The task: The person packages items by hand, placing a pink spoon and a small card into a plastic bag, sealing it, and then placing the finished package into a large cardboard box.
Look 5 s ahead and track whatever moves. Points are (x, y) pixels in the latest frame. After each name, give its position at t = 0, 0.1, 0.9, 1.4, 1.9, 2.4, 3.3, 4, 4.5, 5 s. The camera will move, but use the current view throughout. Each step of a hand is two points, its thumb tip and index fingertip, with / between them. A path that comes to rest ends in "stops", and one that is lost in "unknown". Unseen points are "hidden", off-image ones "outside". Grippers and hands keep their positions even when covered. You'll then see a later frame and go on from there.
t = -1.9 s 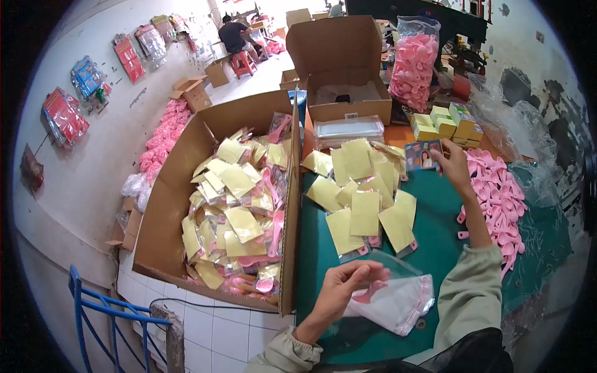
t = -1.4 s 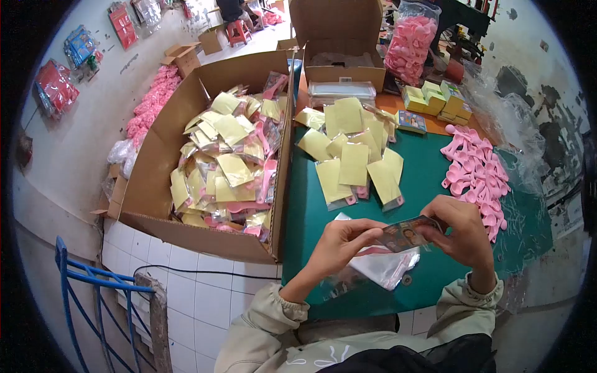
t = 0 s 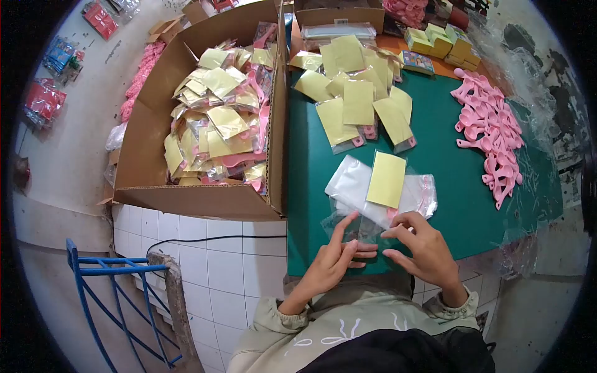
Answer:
clear plastic bag: (384, 191) (384, 193) (388, 201) (385, 204) (388, 209) (385, 207) (383, 115) hidden hidden hidden
pink plastic spoon: (392, 207) (392, 208) (400, 212) (396, 213) (401, 220) (399, 224) (404, 135) hidden hidden hidden
picture card with yellow back: (386, 180) (386, 181) (388, 189) (385, 188) (388, 198) (384, 203) (380, 110) hidden hidden hidden
pile of packaged spoons: (354, 91) (354, 91) (354, 91) (354, 91) (354, 91) (354, 91) (354, 91) (355, 71) (368, 65) (409, 14)
left hand: (354, 241)/(354, 215) (353, 241)/(354, 215) (378, 239)/(378, 204) (374, 235)/(388, 226) (376, 246)/(388, 235) (377, 245)/(374, 239) (390, 158)/(380, 116) (355, 69)/(328, 51) (373, 62)/(348, 43) (427, 18)/outside
right hand: (388, 255)/(390, 234) (382, 254)/(383, 236) (393, 264)/(395, 255) (536, 189)/(537, 189) (400, 243)/(404, 234) (407, 233)/(408, 229) (411, 139)/(410, 113) (368, 79)/(382, 54) (390, 68)/(382, 55) (452, 32)/(428, 22)

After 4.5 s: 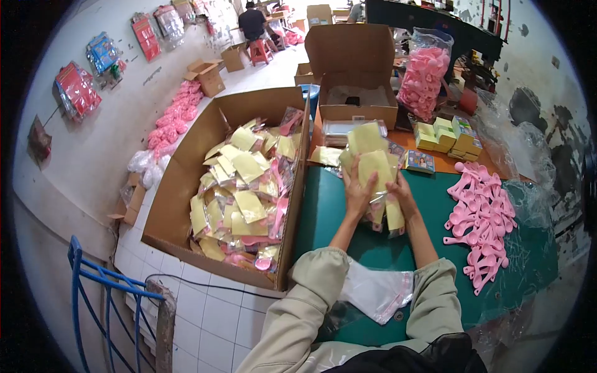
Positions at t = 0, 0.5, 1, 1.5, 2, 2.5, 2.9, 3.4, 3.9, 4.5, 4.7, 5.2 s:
pile of packaged spoons: (373, 173) (404, 152) (222, 133) (239, 201) (255, 178) (263, 170) (259, 182) (253, 186) (239, 193) (241, 198) stops
packaged spoon with card: hidden (334, 243) (334, 243) (368, 209) (391, 165) (343, 178) (349, 187) (357, 183) (286, 138) hidden hidden hidden
packaged spoon with card: hidden hidden (384, 157) (384, 157) (380, 152) (327, 166) (332, 175) (342, 169) (267, 114) hidden hidden hidden
small bunch of packaged spoons: (327, 157) (327, 157) (327, 157) (327, 157) (327, 157) (323, 151) (328, 164) (347, 168) (281, 129) hidden hidden hidden
left hand: (376, 175)/(358, 154) (417, 159)/(385, 121) (199, 138)/(184, 113) (216, 210)/(198, 176) (256, 172)/(250, 140) (282, 138)/(269, 119) (269, 156)/(263, 136) (261, 199)/(264, 172) (242, 256)/(260, 224) (343, 329)/(350, 301) (378, 285)/(363, 263) (361, 287)/(379, 262)
right hand: (388, 183)/(386, 164) (437, 169)/(422, 152) (224, 153)/(231, 118) (352, 201)/(368, 173) (387, 160)/(392, 146) (340, 176)/(333, 151) (348, 191)/(339, 161) (353, 188)/(354, 168) (269, 142)/(279, 138) (410, 277)/(409, 257) (446, 262)/(450, 245) (468, 204)/(483, 191)

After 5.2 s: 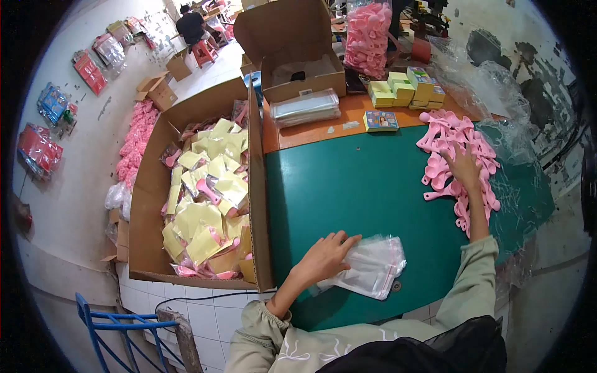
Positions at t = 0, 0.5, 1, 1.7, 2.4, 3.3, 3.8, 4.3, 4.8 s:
clear plastic bag: hidden hidden (357, 259) (353, 224) (359, 197) (340, 177) (346, 183) (345, 192) (348, 197)
pink plastic spoon: hidden hidden hidden (421, 188) (377, 165) (333, 193) (335, 199) (337, 204) (339, 207)
picture card with yellow back: hidden hidden hidden hidden (369, 119) (380, 119) (388, 125) (391, 161) (380, 175)
picture card with yellow back: hidden hidden hidden hidden hidden hidden (374, 134) (369, 185) (369, 185)
stack of clear plastic bags: (369, 267) (368, 276) (362, 275) (357, 275) stops
pile of pink spoons: (459, 168) (457, 161) (458, 180) (450, 178) stops
left hand: (347, 266)/(359, 236) (359, 268)/(359, 247) (356, 252)/(359, 246) (364, 212)/(364, 201) (360, 182)/(360, 168) (335, 159)/(345, 165) (343, 168)/(352, 174) (348, 173)/(356, 179) (352, 177)/(357, 187)
right hand: (441, 154)/(455, 138) (420, 152)/(425, 129) (441, 191)/(438, 176) (420, 187)/(417, 175) (384, 150)/(392, 133) (385, 108)/(396, 115) (396, 123)/(397, 127) (407, 154)/(406, 150) (400, 165)/(399, 158)

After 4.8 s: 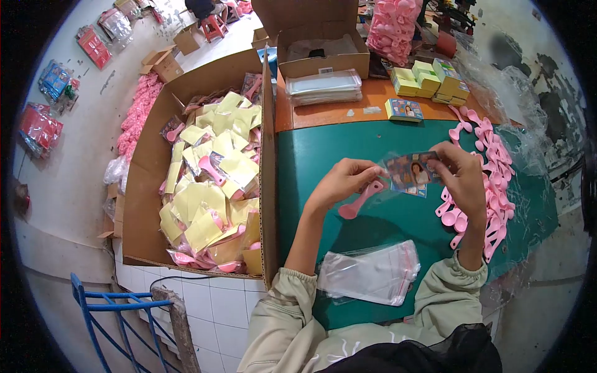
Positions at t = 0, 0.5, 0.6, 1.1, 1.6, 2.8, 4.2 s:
clear plastic bag: (371, 189) (386, 209) (395, 207) (389, 200) (359, 193) (365, 195) (365, 186)
pink plastic spoon: (361, 200) (377, 215) (387, 212) (384, 210) hidden (375, 207) (377, 202)
picture card with yellow back: (411, 171) (389, 204) (392, 200) (380, 194) (359, 180) (363, 184) (364, 181)
left hand: (379, 168)/(382, 179) (396, 187)/(390, 162) (393, 190)/(386, 164) (368, 208)/(359, 177) (348, 210)/(333, 192) (358, 216)/(369, 209) (358, 209)/(349, 196)
right hand: (433, 162)/(433, 154) (400, 199)/(398, 188) (404, 194)/(408, 187) (404, 194)/(413, 193) (374, 221)/(368, 209) (509, 171)/(508, 167) (381, 196)/(383, 191)

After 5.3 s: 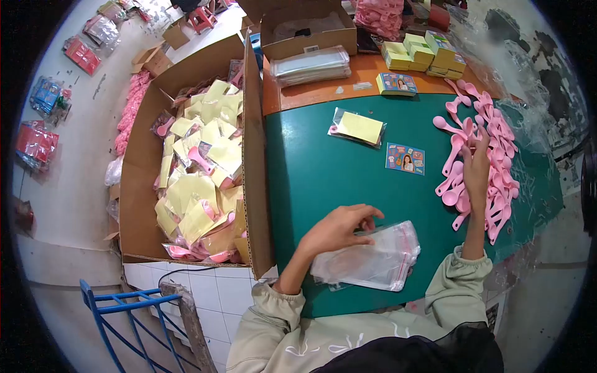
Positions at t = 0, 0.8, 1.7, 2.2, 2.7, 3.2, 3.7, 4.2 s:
clear plastic bag: (359, 241) (363, 222) (371, 214) (372, 201) (368, 195) (370, 197) (354, 186) (357, 181)
pink plastic spoon: (471, 138) (394, 182) (389, 192) (380, 197) (349, 215) (350, 214) (340, 200) (343, 191)
left hand: (373, 242)/(377, 220) (366, 210)/(364, 193) (369, 213)/(368, 189) (360, 200)/(363, 210) (355, 185)/(365, 191) (359, 187)/(367, 188) (354, 167)/(363, 172) (362, 160)/(367, 169)
right hand: (459, 147)/(466, 136) (409, 167)/(420, 158) (405, 177)/(416, 168) (405, 175)/(406, 174) (412, 164)/(415, 147) (413, 176)/(415, 159) (412, 177)/(415, 163) (415, 165)/(405, 149)

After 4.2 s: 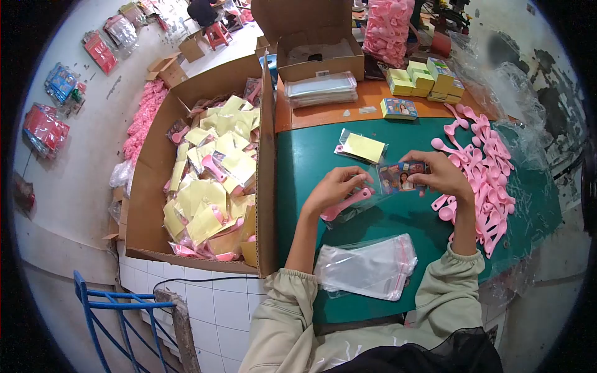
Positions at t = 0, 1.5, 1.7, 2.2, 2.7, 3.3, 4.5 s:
clear plastic bag: (361, 146) (361, 146) (361, 146) (361, 146) (361, 146) (336, 135) (336, 135)
pink plastic spoon: (341, 147) (341, 147) (341, 147) (341, 147) (340, 148) (319, 143) (319, 143)
picture card with yellow back: (364, 146) (364, 146) (364, 146) (364, 146) (363, 146) (339, 134) (339, 134)
clear plastic bag: (359, 194) (365, 197) (365, 200) (382, 191) (406, 171) (387, 155) (366, 193)
pink plastic spoon: (346, 203) (352, 208) (355, 208) (377, 201) (404, 180) hidden hidden
picture card with yellow back: (403, 177) (381, 188) (375, 193) (380, 181) (400, 165) (385, 154) (365, 183)
left hand: (364, 175)/(368, 183) (373, 181)/(375, 175) (378, 181)/(378, 166) (383, 188)/(378, 163) (357, 158)/(364, 153) (354, 172)/(353, 168) (357, 206)/(351, 184)
right hand: (411, 179)/(403, 165) (387, 182)/(391, 175) (381, 190)/(388, 178) (390, 185)/(401, 179) (420, 169)/(429, 168) (396, 167)/(397, 157) (364, 234)/(365, 226)

